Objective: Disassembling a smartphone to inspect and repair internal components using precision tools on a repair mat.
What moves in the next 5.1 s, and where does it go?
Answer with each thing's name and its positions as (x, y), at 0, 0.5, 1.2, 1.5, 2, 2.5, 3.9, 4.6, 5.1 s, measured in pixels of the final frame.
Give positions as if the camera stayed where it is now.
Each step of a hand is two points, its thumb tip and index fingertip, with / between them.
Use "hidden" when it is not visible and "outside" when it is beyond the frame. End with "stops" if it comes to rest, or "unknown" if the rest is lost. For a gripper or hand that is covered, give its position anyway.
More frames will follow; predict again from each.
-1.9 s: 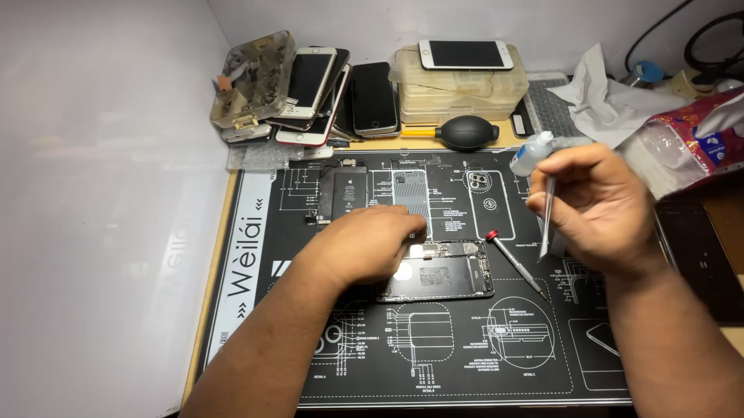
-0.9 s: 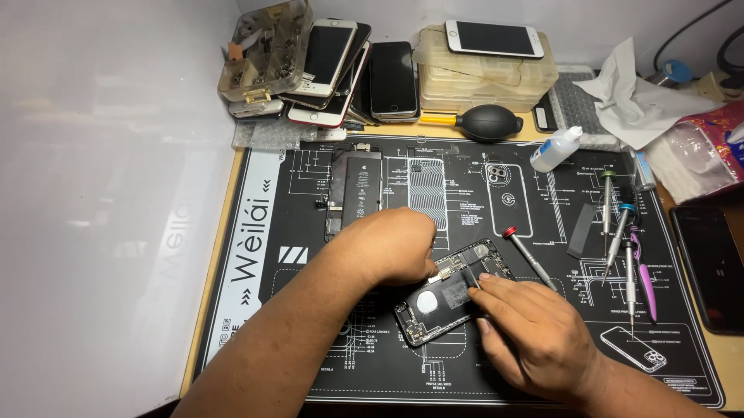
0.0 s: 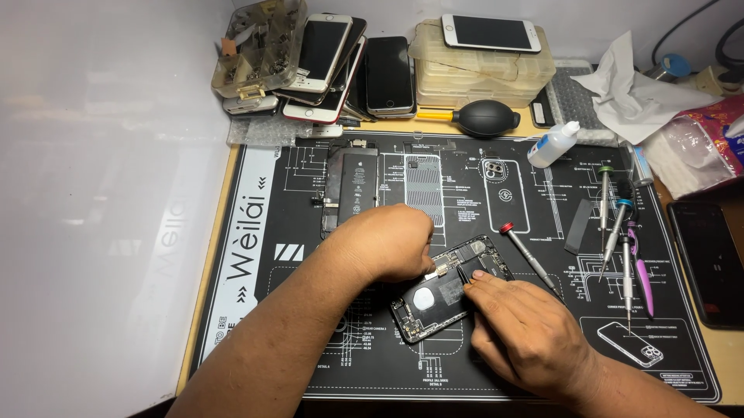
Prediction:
metal tweezers: (487, 309) (484, 306) (494, 322) (496, 317) (490, 318) (494, 318) (498, 320) (494, 316) (500, 313)
right hand: (476, 318)/(465, 290) (475, 317)/(461, 289) (481, 313)/(469, 286) (484, 310)/(470, 282) (478, 313)/(466, 285) (481, 309)/(472, 284) (485, 308)/(476, 285) (480, 303)/(473, 284) (490, 299)/(481, 280)

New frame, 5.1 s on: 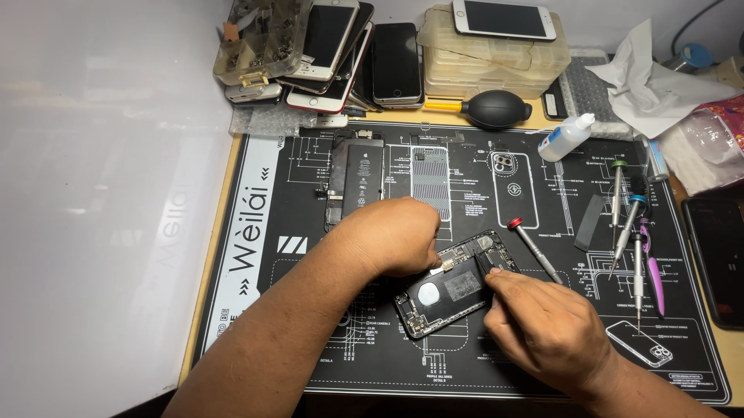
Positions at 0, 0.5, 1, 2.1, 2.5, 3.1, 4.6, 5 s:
opened black phone housing: (457, 284) (457, 284) (457, 285) (457, 284) (460, 284) (464, 262) (459, 250) (459, 250)
metal tweezers: (508, 310) (516, 323) (503, 314) (527, 315) (566, 296) (566, 200) (559, 228) (554, 243)
phone logic board: (456, 258) (456, 257) (455, 257) (457, 256) (458, 257) (458, 239) (448, 226) (448, 226)
left hand: (434, 259)/(415, 258) (433, 258)/(418, 258) (434, 258)/(419, 258) (433, 255)/(420, 254) (439, 251)/(420, 250) (439, 306)/(445, 235) (405, 190)/(396, 191) (404, 188)/(394, 193)
right hand: (498, 296)/(489, 277) (504, 305)/(493, 287) (492, 299)/(486, 281) (512, 297)/(503, 281) (543, 281)/(529, 261) (548, 185)/(532, 172) (509, 208)/(502, 196) (502, 219)/(496, 207)

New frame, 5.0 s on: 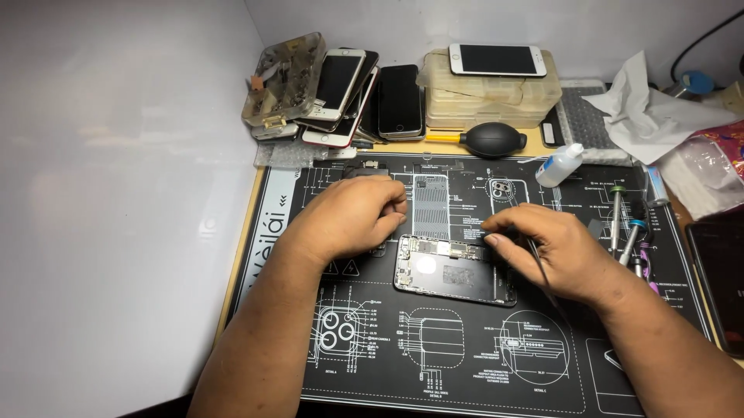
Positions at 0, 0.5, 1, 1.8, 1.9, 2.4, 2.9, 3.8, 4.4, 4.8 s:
opened black phone housing: (455, 271) (455, 271) (455, 271) (455, 271) (457, 271) (454, 271) (455, 273) (463, 282) (482, 235) (468, 254)
metal tweezers: (541, 265) (536, 269) (535, 270) (533, 269) (531, 268) (517, 262) (520, 258) (513, 268) (570, 242) (556, 253)
phone logic board: (443, 247) (443, 247) (443, 247) (443, 247) (443, 248) (442, 248) (443, 250) (457, 252) (506, 208) (494, 230)
left hand: (399, 213)/(391, 218) (398, 216)/(392, 221) (403, 218)/(393, 223) (414, 274)/(412, 225) (407, 298)/(406, 230) (398, 303)/(401, 238) (395, 302)/(406, 238) (395, 285)/(429, 221) (466, 235)/(478, 211) (454, 236)/(467, 221)
right hand: (491, 242)/(486, 231) (487, 246)/(480, 232) (487, 248)/(481, 235) (487, 238)/(482, 233) (485, 238)/(480, 234) (479, 252)/(474, 243) (480, 250)/(476, 240) (475, 257)/(464, 245) (519, 218)/(515, 214) (501, 230)/(506, 246)

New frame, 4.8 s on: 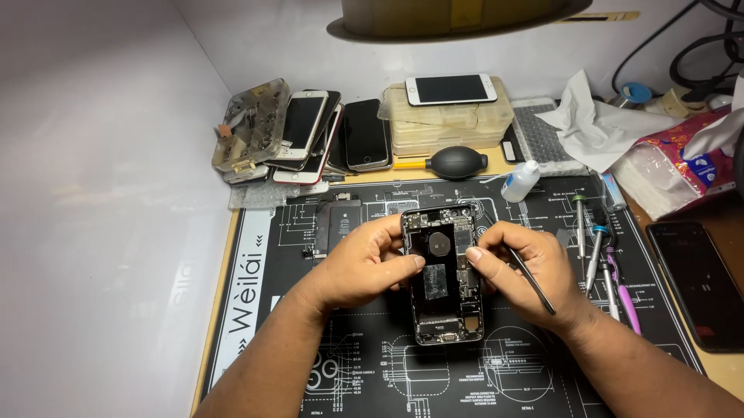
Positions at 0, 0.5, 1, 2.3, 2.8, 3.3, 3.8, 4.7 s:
opened black phone housing: (443, 275) (438, 288) (433, 311) (442, 326) (443, 327) (444, 327) (444, 328) (440, 314)
metal tweezers: (522, 267) (521, 277) (519, 254) (486, 275) (484, 276) (482, 278) (481, 283) (484, 270)
phone logic board: (464, 250) (458, 260) (456, 289) (458, 314) (459, 315) (460, 317) (461, 318) (459, 302)
left hand: (424, 260)/(435, 244) (426, 257)/(431, 255) (433, 275)/(442, 274) (441, 290)/(445, 282) (441, 289)/(445, 282) (444, 291)/(443, 287) (445, 293)/(443, 291) (436, 285)/(445, 273)
right hand: (469, 250)/(475, 264) (465, 259)/(466, 270) (468, 250)/(476, 240) (446, 274)/(451, 270) (446, 272)/(446, 271) (444, 273)/(449, 272) (447, 273)/(453, 273) (453, 271)/(440, 259)

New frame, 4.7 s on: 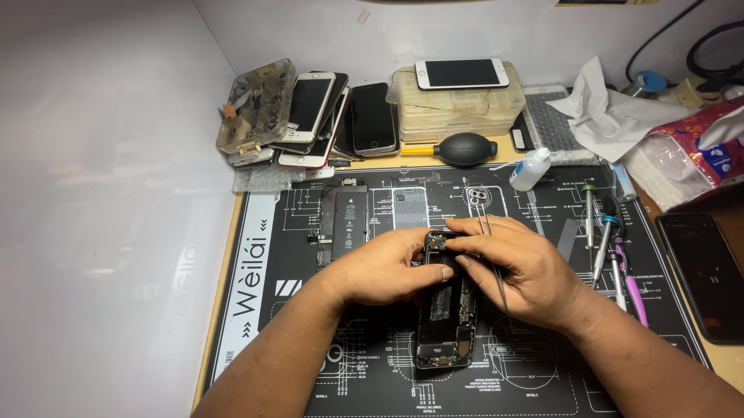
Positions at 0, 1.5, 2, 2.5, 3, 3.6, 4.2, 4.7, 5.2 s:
opened black phone housing: (446, 302) (447, 253) (443, 241) (443, 243) (446, 246) (445, 244) (437, 246) (445, 303) (448, 308)
metal tweezers: (494, 258) (522, 239) (501, 245) (493, 250) (491, 244) (492, 251) (520, 243) stops
phone logic board: (466, 290) (462, 232) (457, 219) (456, 219) (460, 218) (465, 214) (482, 199) stops
left hand: (443, 273)/(452, 261) (431, 220)/(438, 229) (421, 213)/(431, 220) (421, 216)/(432, 220) (425, 217)/(436, 224) (426, 218)/(433, 232) (404, 219)/(412, 197) (420, 263)/(420, 237) (442, 307)/(428, 280)
right hand: (462, 258)/(449, 247) (485, 224)/(481, 211) (474, 240)/(472, 212) (468, 248)/(464, 210) (472, 251)/(471, 214) (478, 243)/(473, 228) (501, 225)/(494, 219) (504, 231)/(497, 221) (506, 232)/(500, 223)

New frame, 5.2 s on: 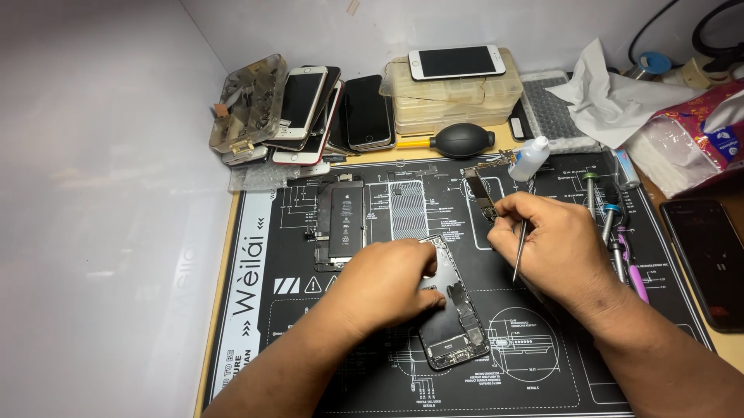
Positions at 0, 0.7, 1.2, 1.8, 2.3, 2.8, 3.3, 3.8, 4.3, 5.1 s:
metal tweezers: (523, 232) (521, 232) (514, 238) (516, 241) (515, 241) (517, 242) (514, 244) (514, 246) (508, 250) (507, 254)
phone logic board: (480, 193) (477, 195) (471, 202) (445, 210) (433, 202) (431, 203) (422, 198) (310, 157) (343, 207) hidden
left hand: (442, 301)/(426, 275) (370, 186)/(370, 182) (373, 185)/(380, 170) (408, 198)/(412, 176) (433, 206)/(439, 212) (431, 203)/(438, 207) (424, 199)/(433, 191) (309, 174)/(319, 194) (366, 227)/(340, 197) (346, 206)/(346, 191)
right hand: (505, 223)/(499, 215) (504, 227)/(495, 215) (497, 232)/(491, 223) (481, 228)/(470, 226) (466, 233)/(456, 219) (467, 233)/(460, 227) (466, 240)/(461, 225) (469, 239)/(462, 228) (464, 245)/(459, 232) (463, 239)/(453, 230)

